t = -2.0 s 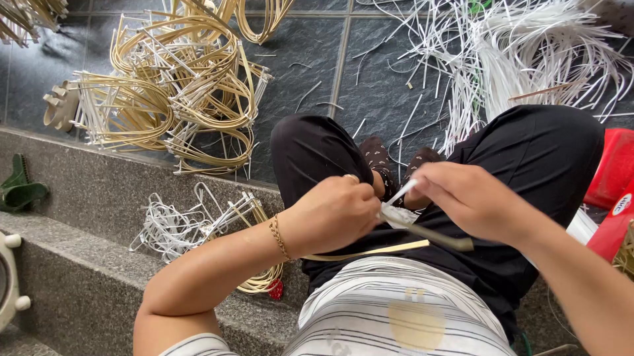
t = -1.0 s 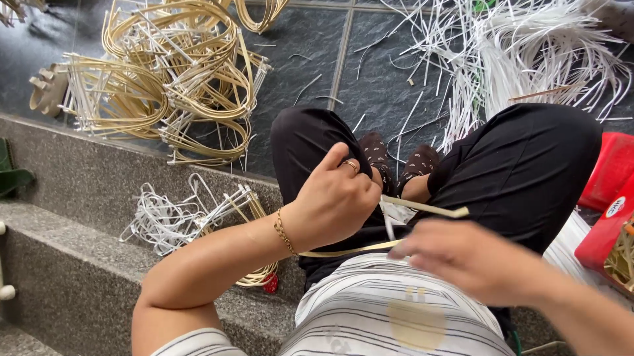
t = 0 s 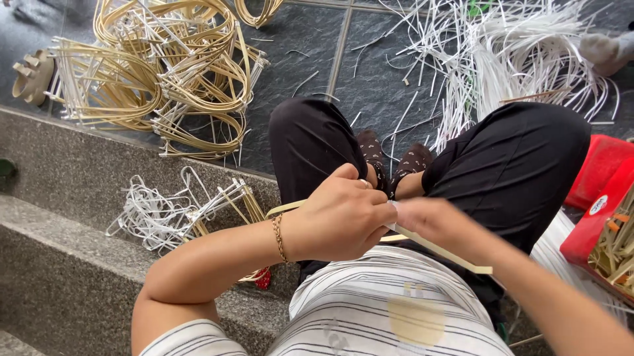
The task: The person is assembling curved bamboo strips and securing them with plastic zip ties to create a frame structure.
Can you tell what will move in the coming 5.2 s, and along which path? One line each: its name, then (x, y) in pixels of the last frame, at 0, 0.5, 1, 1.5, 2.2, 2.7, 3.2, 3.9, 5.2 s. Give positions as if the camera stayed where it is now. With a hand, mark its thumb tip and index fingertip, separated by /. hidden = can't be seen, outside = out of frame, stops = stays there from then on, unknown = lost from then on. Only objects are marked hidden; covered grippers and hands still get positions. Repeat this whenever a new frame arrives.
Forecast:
curved bamboo frame with white-wrapped crossbar: (381, 227) (383, 222) (377, 218) (369, 215) (379, 223) (366, 215) (365, 204) (360, 211) (362, 221)
white plastic tying strip: (393, 213) (403, 203) (413, 186) (409, 209) (403, 206) (410, 193) (392, 223) (413, 200) (462, 265)
left hand: (383, 228)/(373, 228) (391, 225)/(375, 225) (390, 215)/(369, 213) (380, 203)/(364, 206) (390, 230)/(378, 223) (382, 222)/(369, 217) (383, 206)/(370, 203) (386, 223)/(372, 217) (394, 250)/(383, 235)
right hand: (398, 224)/(394, 226) (406, 197)/(404, 207) (425, 181)/(422, 195) (430, 219)/(418, 211) (406, 199)/(406, 210) (422, 191)/(410, 201) (413, 252)/(399, 248) (420, 204)/(412, 213) (403, 229)/(388, 239)

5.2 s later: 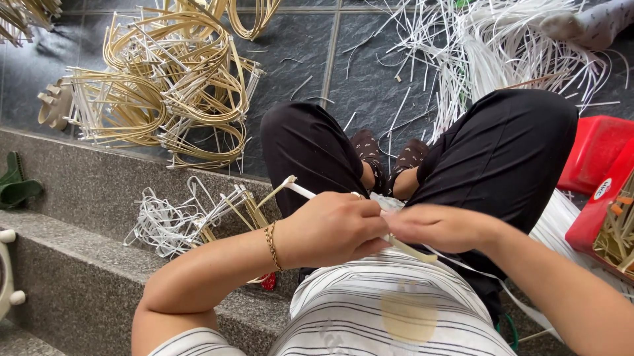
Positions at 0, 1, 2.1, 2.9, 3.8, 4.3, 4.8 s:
curved bamboo frame with white-wrapped crossbar: (352, 222) (344, 214) (335, 208) (333, 205) (325, 193) (306, 190) (305, 186)
white plastic tying strip: (456, 262) (398, 208) (504, 241) (394, 205) (411, 198) (474, 121) (365, 100)
left hand: (385, 250)/(374, 236) (386, 236)/(371, 228) (379, 229)/(375, 226) (387, 229)/(382, 225) (395, 215)/(378, 212) (386, 189)/(384, 185) (373, 149)/(374, 146)
right hand: (396, 229)/(382, 239) (404, 197)/(410, 212) (383, 239)/(377, 244) (391, 236)/(391, 242) (421, 201)/(420, 197) (395, 165)/(390, 161) (404, 205)/(395, 212)

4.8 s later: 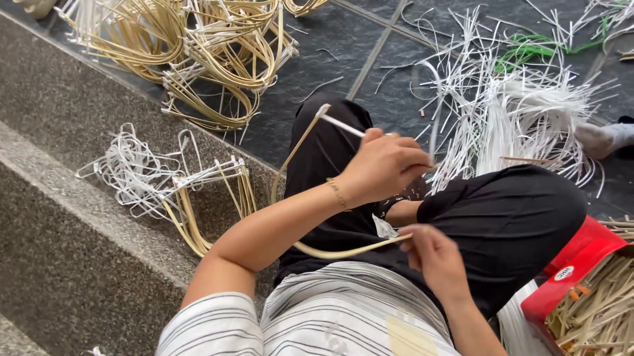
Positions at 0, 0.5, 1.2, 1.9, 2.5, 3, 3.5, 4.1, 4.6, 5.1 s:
curved bamboo frame with white-wrapped crossbar: (332, 183) (335, 206) (338, 207) (339, 219) (342, 202) (319, 231) (315, 210) (321, 214) (322, 212) (326, 211)
white plastic tying strip: (436, 124) (390, 134) (386, 140) (396, 144) (424, 166) (367, 128) (407, 145) (322, 256) (391, 224) (452, 194)
left hand: (426, 172)/(426, 169) (395, 200)/(402, 193) (403, 210)/(417, 202) (404, 213)/(418, 210) (433, 224)/(425, 214) (378, 217)/(380, 223) (398, 213)/(392, 210) (383, 212)/(386, 206) (385, 218)/(396, 214) (395, 216)/(400, 208)
right hand: (417, 232)/(403, 235) (409, 214)/(401, 194) (405, 220)/(400, 201) (411, 224)/(400, 203) (419, 223)/(413, 209) (382, 222)/(369, 208) (406, 192)/(399, 176) (379, 259)/(370, 246) (413, 219)/(401, 223) (440, 208)/(430, 214)

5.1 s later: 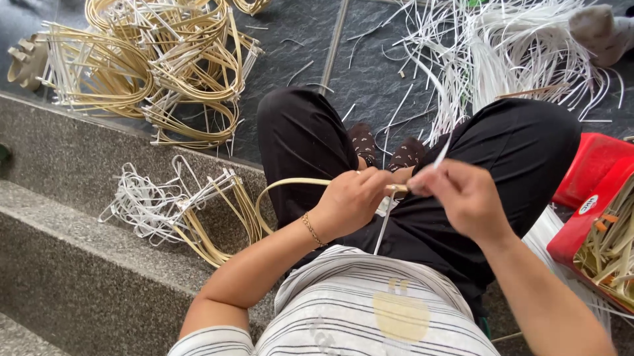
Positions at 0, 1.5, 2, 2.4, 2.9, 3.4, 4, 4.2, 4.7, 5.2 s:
curved bamboo frame with white-wrapped crossbar: (317, 203) (325, 202) (318, 197) (317, 206) (314, 203) (312, 203) (316, 206) (319, 207) (314, 205) (376, 169)
white plastic tying strip: (439, 158) (413, 113) (415, 226) (408, 166) (400, 201) (401, 187) (394, 193) (398, 193) (381, 209) (343, 163)
left hand: (386, 192)/(389, 184) (400, 210)/(402, 209) (394, 195)/(385, 190) (397, 206)/(391, 199) (387, 193)/(386, 189) (394, 196)/(382, 190) (388, 198)/(394, 191) (386, 201)/(398, 191) (373, 190)/(389, 185) (361, 130)/(369, 111)
right hand: (428, 175)/(420, 183) (421, 171)/(419, 181) (419, 222)/(407, 207) (418, 145)/(397, 143) (411, 189)/(410, 166) (408, 190)/(409, 162) (403, 179)/(391, 174) (405, 183)/(390, 166) (368, 246)/(372, 247) (492, 315)/(498, 285)

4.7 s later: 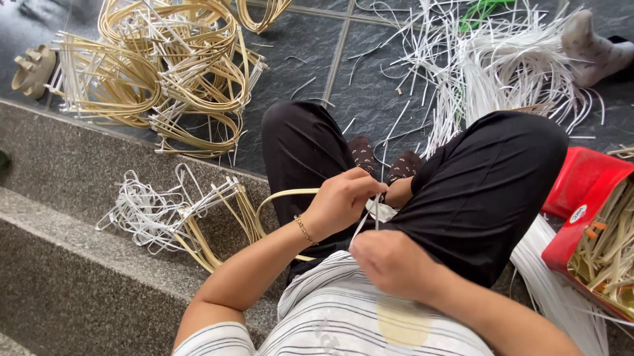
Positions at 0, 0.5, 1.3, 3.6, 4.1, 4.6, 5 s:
curved bamboo frame with white-wrapped crossbar: (312, 210) (372, 171) (410, 88) (246, 220) hidden hidden hidden
white plastic tying strip: (377, 213) (341, 166) (393, 132) hidden hidden hidden hidden
bundle of curved bamboo frames: (218, 225) (218, 225) (218, 225) (218, 225) (174, 226) outside (171, 102)
left hand: (370, 194)/(385, 189) (357, 134)/(364, 117) (354, 147)/(350, 138) (249, 258)/(248, 253) (241, 256)/(232, 255) (3, 299)/outside (133, 101)/(144, 104)
right hand: (365, 249)/(370, 250) (490, 322)/(495, 291) (507, 293)/(503, 291) unknown

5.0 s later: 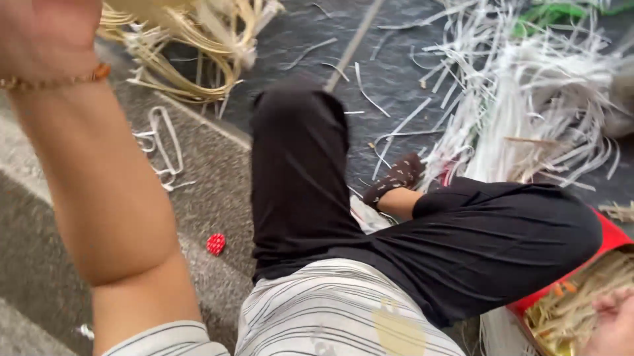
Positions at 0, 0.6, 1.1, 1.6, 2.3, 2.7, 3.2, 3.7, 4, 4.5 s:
bundle of curved bamboo frames: (158, 12) outside outside outside outside outside outside outside outside outside
loose tangle of white plastic strips: (480, 54) (528, 60) (484, 31) (439, 25) stops
right hand: (616, 305)/(603, 299) (505, 104)/(514, 100) (433, 90)/(452, 74) (461, 101)/(462, 103) (441, 81)/(441, 81) (477, 78)/(489, 64) (397, 96)/(399, 90) (437, 65)/(441, 57) (411, 45)/(408, 38) (391, 79)/(389, 83)

